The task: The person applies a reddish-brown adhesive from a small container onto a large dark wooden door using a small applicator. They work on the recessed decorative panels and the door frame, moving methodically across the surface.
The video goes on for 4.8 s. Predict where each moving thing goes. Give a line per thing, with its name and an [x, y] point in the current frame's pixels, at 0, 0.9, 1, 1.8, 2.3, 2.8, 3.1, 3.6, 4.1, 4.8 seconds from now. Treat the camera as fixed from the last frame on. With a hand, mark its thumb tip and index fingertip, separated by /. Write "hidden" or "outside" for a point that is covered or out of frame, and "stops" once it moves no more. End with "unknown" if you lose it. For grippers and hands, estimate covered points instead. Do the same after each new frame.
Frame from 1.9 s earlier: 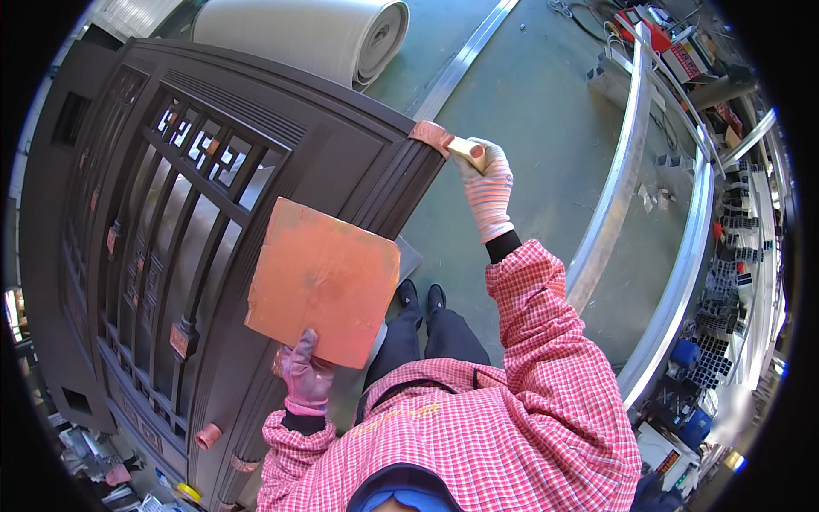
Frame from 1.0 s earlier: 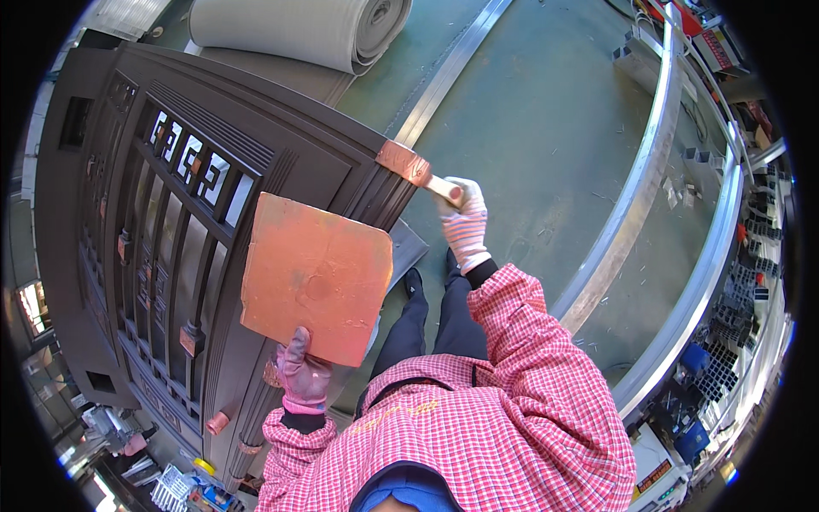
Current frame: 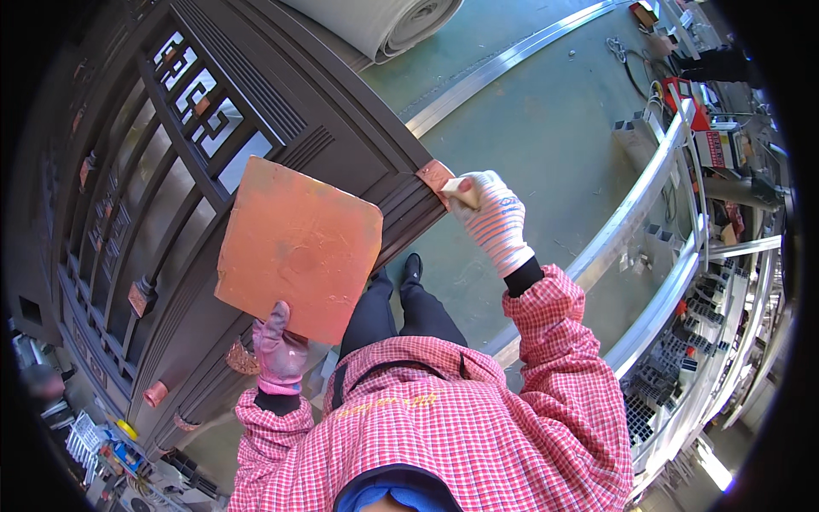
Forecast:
copper-stained cardboard sheet: [298, 250] [272, 247] [272, 248] [294, 240] [315, 247] [337, 270] [312, 294] [225, 378] [200, 387] [191, 362]
small wooden-handled brush: [458, 191] [446, 146] [440, 156] [484, 202] [459, 210] [498, 189] [484, 176] [282, 233] [188, 391] [134, 282]
left hand: [276, 306]/[275, 276] [254, 303]/[257, 280] [254, 303]/[256, 280] [269, 299]/[270, 271] [300, 305]/[298, 275] [335, 329]/[323, 302] [318, 351]/[306, 319] [246, 411]/[236, 391] [224, 412]/[218, 397] [208, 393]/[206, 380]
right hand: [454, 190]/[469, 181] [443, 166]/[445, 148] [442, 168]/[442, 149] [468, 205]/[485, 194] [458, 213]/[469, 204] [490, 195]/[497, 187] [476, 185]/[481, 173] [281, 246]/[279, 222] [192, 390]/[178, 384] [143, 290]/[132, 283]

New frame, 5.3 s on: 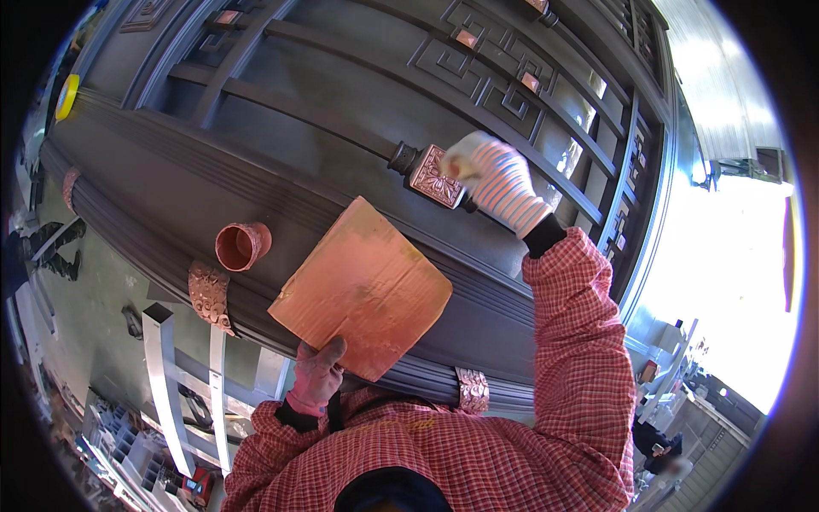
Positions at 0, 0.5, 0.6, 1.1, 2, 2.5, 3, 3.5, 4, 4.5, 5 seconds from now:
copper-stained cardboard sheet: [362, 289] [360, 289] [360, 288] [358, 286] [360, 285] [361, 285] [362, 286] [367, 279] [377, 270] stops
small wooden-handled brush: [458, 168] [433, 185] [458, 152] [443, 167] [445, 149] [449, 141] [469, 155] [456, 183] [552, 82] [534, 75] [524, 61]
left hand: [340, 344]/[331, 313] [338, 344]/[332, 315] [337, 345]/[331, 316] [335, 342]/[329, 311] [337, 344]/[331, 312] [339, 344]/[332, 312] [338, 340]/[329, 308] [343, 333]/[335, 299] [352, 319]/[342, 289] stops
right hand: [459, 178]/[470, 159] [451, 175]/[448, 157] [453, 169]/[449, 151] [443, 185]/[437, 165] [444, 171]/[445, 151] [442, 164]/[445, 145] [468, 178]/[465, 161] [463, 198]/[452, 183] [551, 86]/[549, 75] [532, 78]/[531, 70] [527, 63]/[525, 54]

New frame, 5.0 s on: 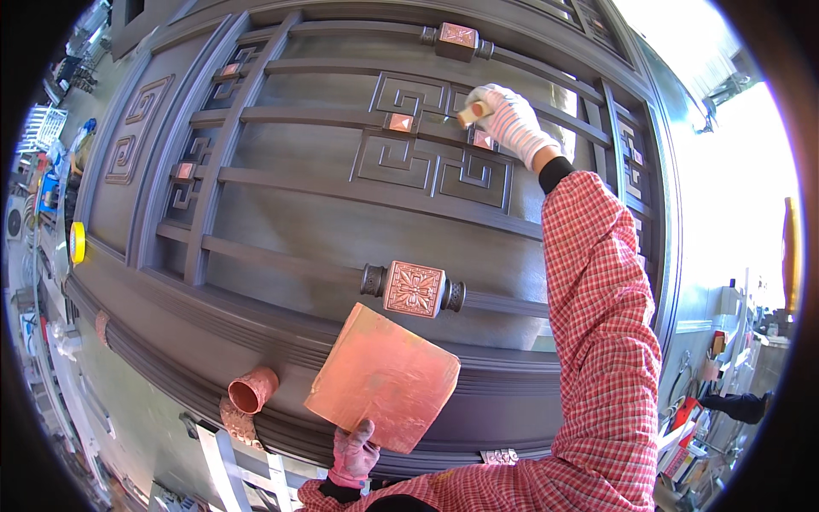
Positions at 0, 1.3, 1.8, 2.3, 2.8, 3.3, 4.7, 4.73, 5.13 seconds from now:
copper-stained cardboard sheet: [383, 378] [391, 416] [417, 458] [479, 471] [568, 474] [639, 453] [708, 375] [709, 373] [718, 338]
small wooden-handled brush: [472, 114] [500, 416] [494, 475] [526, 506] [579, 507] [636, 480] [708, 399] [709, 397] [723, 356]
small copper paint cup: [252, 390] [252, 390] [252, 390] [250, 352] [251, 344] [540, 487] [700, 419] [702, 417] [722, 384]
left hand: [367, 425]/[358, 398] [381, 460]/[369, 433] [389, 500]/[384, 453] [281, 354]/[231, 340] [276, 336]/[240, 325] [544, 481]/[539, 458] [688, 430]/[702, 404] [690, 427]/[704, 401] [713, 396]/[722, 366]
right hand: [476, 115]/[470, 105] [508, 432]/[483, 404] [500, 493]/[488, 463] outside/[526, 489] outside/[584, 493] [636, 489]/[640, 470] [709, 406]/[707, 394] [712, 402]/[710, 390] [727, 361]/[720, 351]

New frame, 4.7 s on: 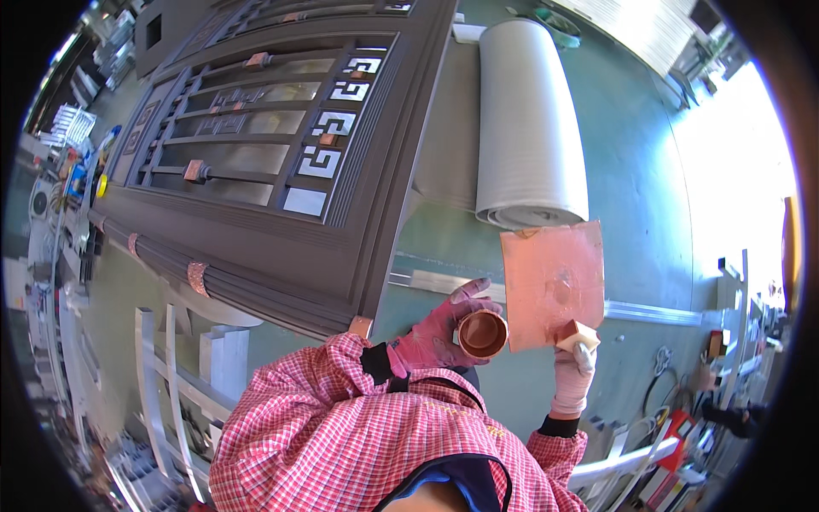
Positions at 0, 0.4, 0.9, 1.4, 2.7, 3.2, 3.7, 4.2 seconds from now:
copper-stained cardboard sheet: [553, 285] [547, 220] [496, 136] [410, 64] [333, 123] [323, 133] [324, 144] [322, 148]
small wooden-handled brush: [576, 337] [590, 259] [557, 171] [515, 39] [358, 78] stops
small copper paint cup: [481, 334] [533, 277] [510, 179] [425, 94] [372, 122] [360, 129] [362, 140] [363, 142]
left hand: [483, 364]/[495, 309] [541, 313]/[541, 250] [528, 210]/[510, 158] [452, 108]/[420, 83] [392, 119]/[351, 134] [378, 122]/[340, 148] [379, 132]/[341, 159] [379, 136]/[341, 162]
right hand: [580, 346]/[579, 326] [599, 266]/[582, 252] [566, 174]/[546, 165] [519, 43]/[512, 40] [361, 81]/[354, 78] [363, 81]/[360, 80] stops

